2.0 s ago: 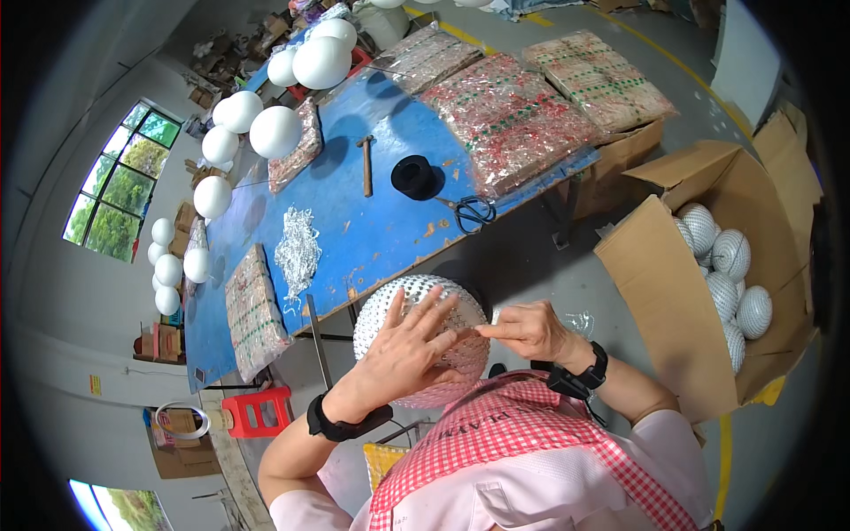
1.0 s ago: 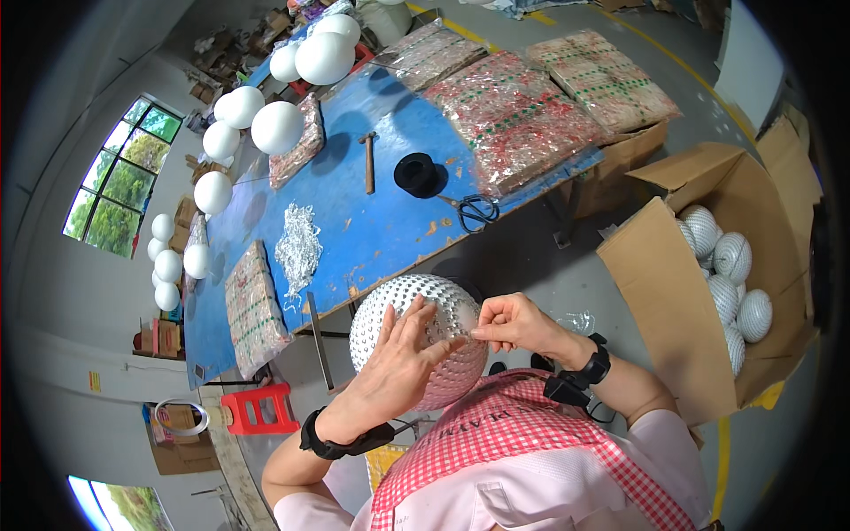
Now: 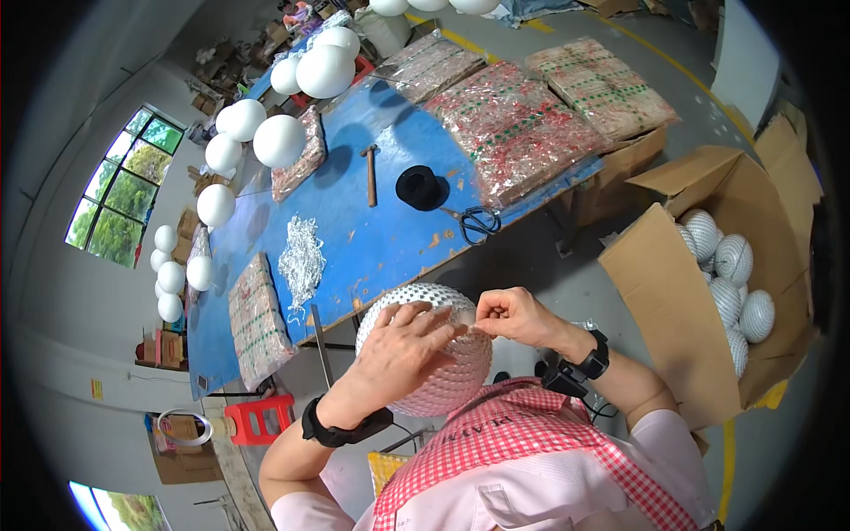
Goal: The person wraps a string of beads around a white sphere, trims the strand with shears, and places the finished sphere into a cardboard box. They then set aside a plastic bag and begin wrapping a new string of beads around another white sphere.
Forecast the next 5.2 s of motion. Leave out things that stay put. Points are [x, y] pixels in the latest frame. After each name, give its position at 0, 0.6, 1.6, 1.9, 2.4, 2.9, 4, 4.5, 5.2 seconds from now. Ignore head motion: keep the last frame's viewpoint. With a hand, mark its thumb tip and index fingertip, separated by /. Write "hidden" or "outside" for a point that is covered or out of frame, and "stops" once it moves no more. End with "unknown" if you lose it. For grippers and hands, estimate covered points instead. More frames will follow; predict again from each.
white sphere covered in silver beads: [424, 349] [420, 346] [424, 343] [427, 340] [431, 343] [435, 343] [442, 347] stops
left hand: [443, 360]/[461, 331] [441, 354]/[463, 326] [448, 346]/[465, 315] [449, 337]/[465, 314] [456, 348]/[464, 308] [452, 338]/[475, 318] [452, 356]/[462, 310] [463, 376]/[463, 318] [459, 382]/[474, 323]

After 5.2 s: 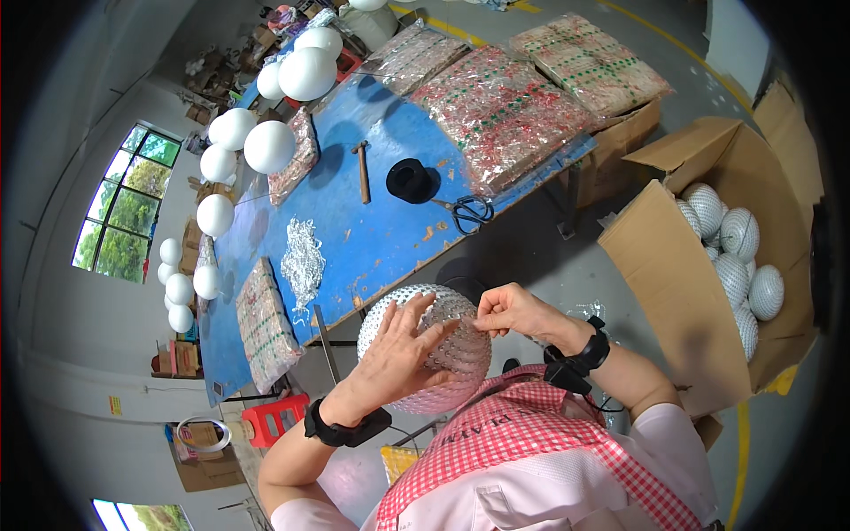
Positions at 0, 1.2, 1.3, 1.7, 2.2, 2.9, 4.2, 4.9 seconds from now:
white sphere covered in silver beads: [425, 349] [423, 349] [424, 349] [423, 346] [422, 343] [418, 342] [393, 335] [390, 338]
string of silver beads: [473, 323] [467, 326] [467, 325] [466, 324] [463, 316] [489, 303] hidden hidden
left hand: [448, 379]/[458, 320] [429, 366]/[425, 318] [429, 364]/[425, 314] [431, 365]/[430, 311] [421, 346]/[410, 306] [422, 362]/[409, 298] [441, 337]/[445, 325] [440, 323]/[438, 315]
right hand: [475, 325]/[483, 326] [474, 329]/[482, 322] [470, 329]/[479, 319] [472, 325]/[480, 317] [466, 319]/[471, 310] [505, 314]/[489, 304] [449, 232]/[450, 229] [480, 222]/[477, 209]

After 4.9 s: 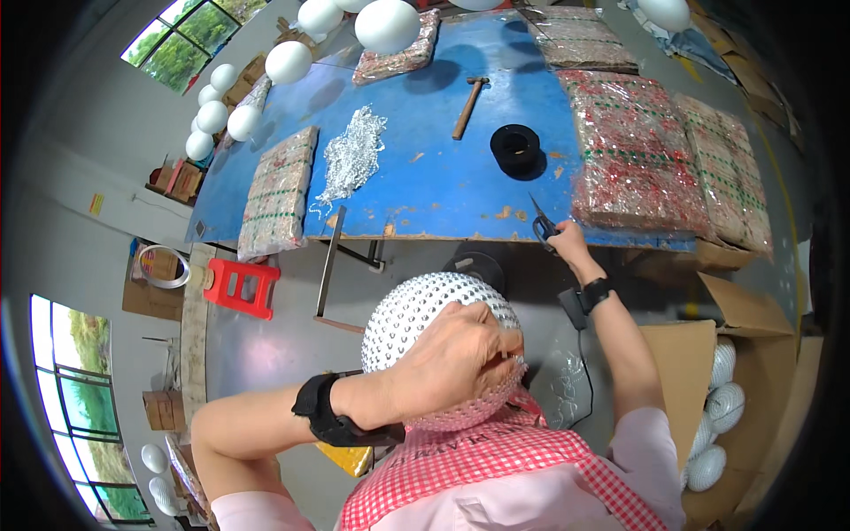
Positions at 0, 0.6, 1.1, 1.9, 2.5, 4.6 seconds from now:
black-handled shears: [543, 222] [564, 397] [538, 383] [542, 381] [550, 385] [547, 392]
left hand: [509, 369]/[510, 358] [525, 355]/[523, 349] [530, 372]/[533, 361] [538, 364]/[534, 355] [541, 367]/[535, 356] [547, 372]/[543, 361]
right hand: [558, 239]/[563, 225] [551, 442]/[572, 399] [529, 424]/[556, 394] [535, 418]/[566, 394] [549, 420]/[579, 397] [542, 422]/[571, 402]

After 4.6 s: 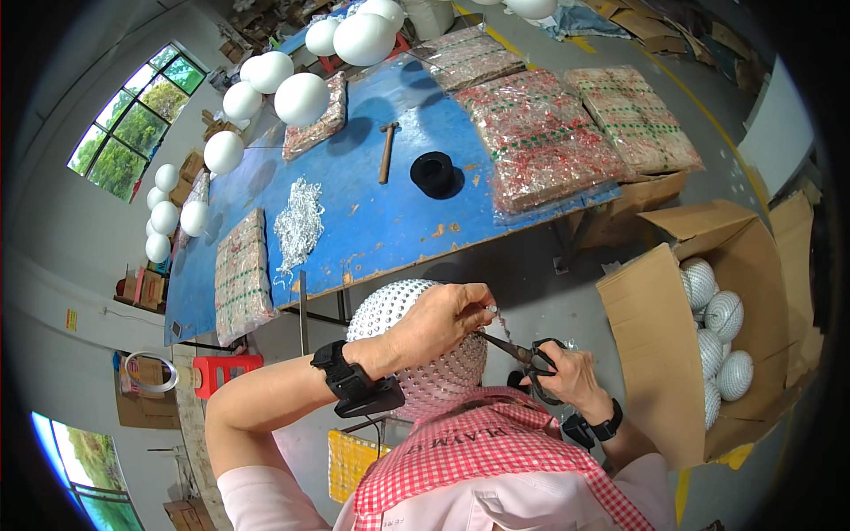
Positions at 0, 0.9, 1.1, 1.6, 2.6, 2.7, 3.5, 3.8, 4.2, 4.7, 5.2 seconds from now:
black-handled shears: [519, 353] [501, 240] [484, 223] stops
string of silver beads: [503, 325] [365, 325] [375, 357] [355, 385] [272, 373] [267, 376] [278, 369] [322, 371] [311, 377] [327, 373] hidden
left hand: [492, 316]/[487, 311] [364, 332]/[372, 329] [370, 367]/[377, 361] [348, 394]/[357, 385] [193, 339]/[196, 336] [189, 335]/[192, 332] [205, 257]/[207, 254] [325, 310]/[326, 301] [300, 354]/[301, 352] [335, 382]/[334, 378] [365, 366]/[366, 351]
right hand: [526, 380]/[543, 353] [518, 251]/[516, 241] [500, 231]/[496, 224] [478, 261]/[477, 274] [419, 416]/[424, 414] [412, 417]/[418, 416] [442, 426]/[444, 428] [454, 435]/[456, 435] [466, 434]/[465, 434] [457, 428]/[458, 430] [439, 415]/[455, 386]

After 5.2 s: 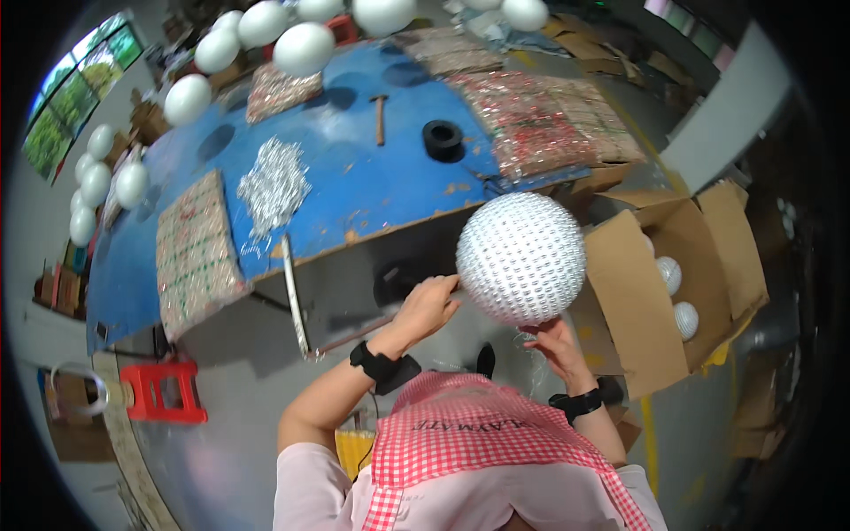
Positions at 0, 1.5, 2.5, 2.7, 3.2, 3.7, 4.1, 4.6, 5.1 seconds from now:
white sphere covered in silver beads: [521, 259] [630, 284] [586, 316] [585, 315] [584, 203] [614, 169] [727, 233] [698, 249] [698, 249]
left hand: [458, 301]/[458, 283] [613, 286]/[624, 279] [578, 289]/[588, 283] [597, 286]/[606, 288] [637, 277]/[645, 273] [619, 330]/[632, 309] [615, 247]/[616, 236] [597, 229]/[587, 224] [584, 232]/[571, 229]
right hand: [540, 335]/[539, 308] [684, 340]/[704, 322] [687, 386]/[709, 354] [687, 387]/[715, 349] [644, 359]/[660, 345] [634, 355]/[624, 357] [704, 323]/[698, 322] [689, 302]/[687, 301] [682, 289]/[681, 289]

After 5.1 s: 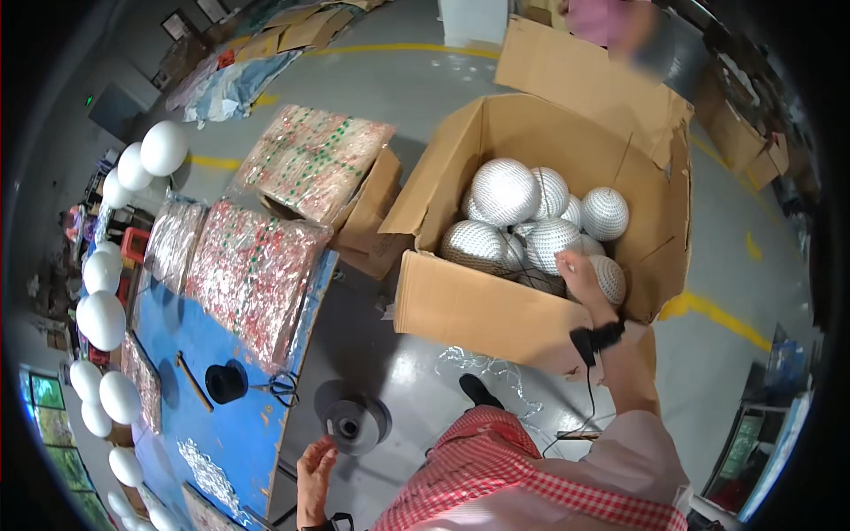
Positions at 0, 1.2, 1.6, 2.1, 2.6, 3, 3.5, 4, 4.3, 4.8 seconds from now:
plastic bag of silver and green decorations: [212, 514] [212, 514] [212, 514] [212, 514] [212, 514] [212, 514] [212, 514] [242, 520] [246, 520] [267, 525]
left hand: [335, 453]/[331, 442] outside outside outside outside outside outside outside outside outside
right hand: [555, 264]/[555, 258] [418, 487]/[415, 481] [405, 476]/[402, 470] [373, 474]/[374, 469] [366, 500]/[365, 495] [372, 491]/[372, 488] [330, 494]/[326, 487] outside outside outside

